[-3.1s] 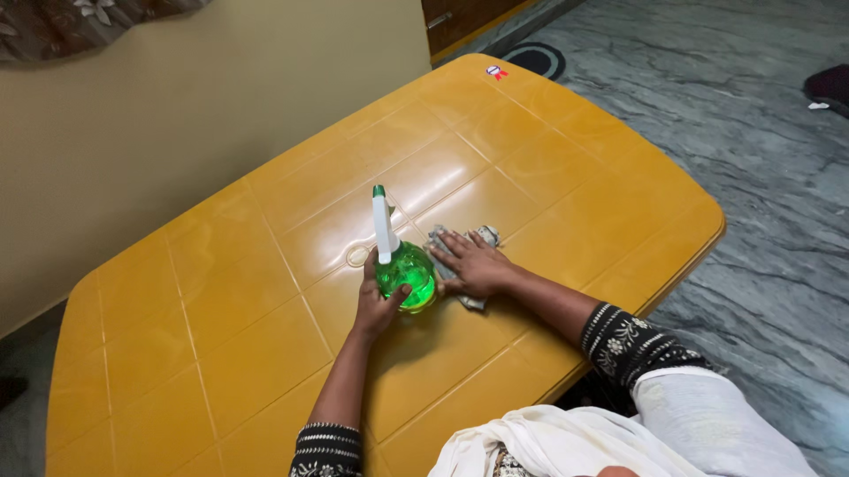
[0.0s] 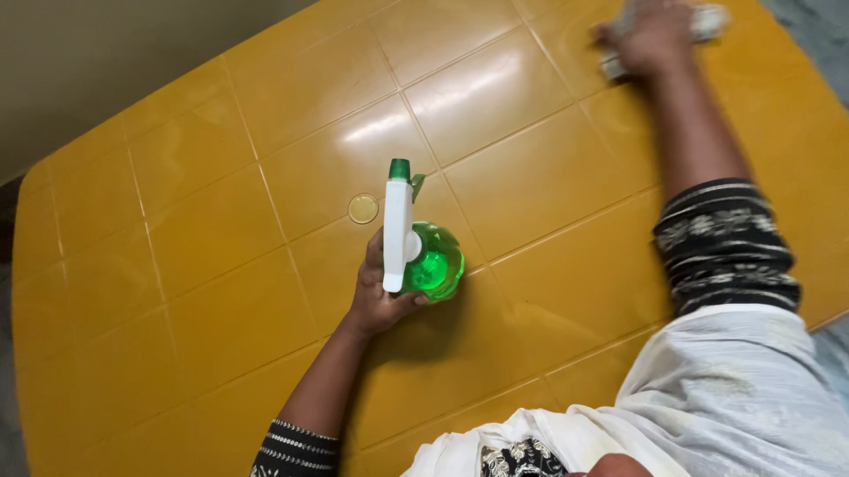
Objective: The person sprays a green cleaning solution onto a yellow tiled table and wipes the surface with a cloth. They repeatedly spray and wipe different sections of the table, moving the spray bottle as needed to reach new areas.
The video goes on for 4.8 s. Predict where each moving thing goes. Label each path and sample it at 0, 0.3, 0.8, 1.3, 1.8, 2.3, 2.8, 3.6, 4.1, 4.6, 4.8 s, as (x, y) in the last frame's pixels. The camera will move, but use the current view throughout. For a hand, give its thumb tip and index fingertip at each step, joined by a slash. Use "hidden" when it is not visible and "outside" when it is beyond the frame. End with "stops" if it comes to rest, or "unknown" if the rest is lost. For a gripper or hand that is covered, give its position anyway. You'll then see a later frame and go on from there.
green spray bottle: (423, 254) (426, 253) (423, 252) (428, 252) (418, 270) (419, 267) (436, 273) stops
grey patterned cloth: hidden (422, 130) (534, 38) (654, 74) (581, 295) (509, 372) (640, 177) (631, 248) (574, 327) (554, 214) (547, 183)
left hand: (427, 297)/(395, 222) (433, 296)/(400, 223) (430, 296)/(396, 218) (438, 291)/(404, 217) (434, 309)/(387, 242) (442, 300)/(387, 244) (448, 304)/(408, 239) (440, 329)/(365, 253) (539, 445)/(510, 445) (473, 299)/(376, 267) (477, 299)/(386, 261)

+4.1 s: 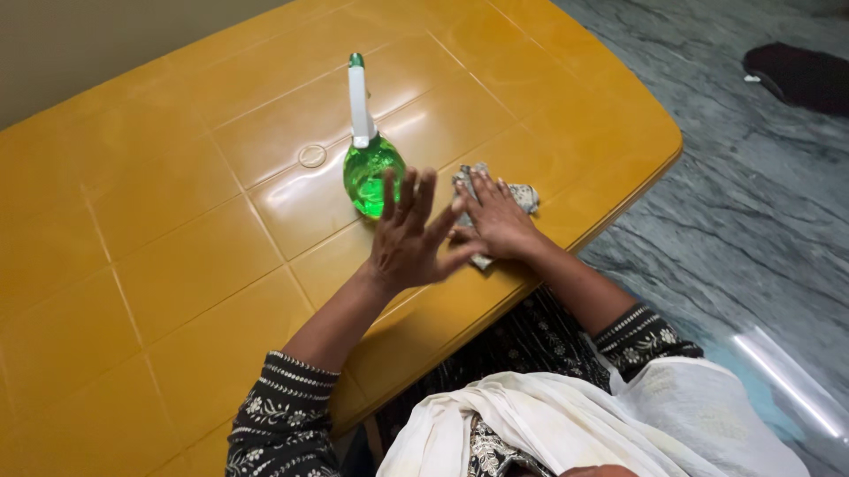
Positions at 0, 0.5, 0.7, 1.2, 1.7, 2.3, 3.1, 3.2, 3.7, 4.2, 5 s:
green spray bottle: (371, 167) (371, 167) (371, 167) (386, 168) (390, 166) (383, 185) (332, 189) (330, 188) (332, 207) (345, 205) (317, 231)
grey patterned cloth: (491, 211) (468, 141) (461, 122) (456, 115) (464, 140) (476, 236) (369, 126) (359, 110) (397, 92) (451, 154) (451, 285)
left hand: (472, 250)/(449, 196) (414, 177)/(339, 140) (417, 179)/(345, 139) (415, 182)/(353, 143) (417, 180)/(361, 143) (406, 203)/(354, 160) (352, 213)/(294, 165) (351, 213)/(290, 161) (352, 228)/(290, 180) (373, 235)/(306, 190) (350, 256)/(276, 215)
right hand: (446, 232)/(459, 182) (427, 155)/(440, 111) (418, 130)/(434, 89) (412, 125)/(430, 88) (425, 154)/(437, 115) (440, 256)/(441, 206) (343, 152)/(330, 114) (329, 133)/(319, 95) (355, 95)/(372, 60) (409, 166)/(425, 125) (416, 318)/(406, 258)

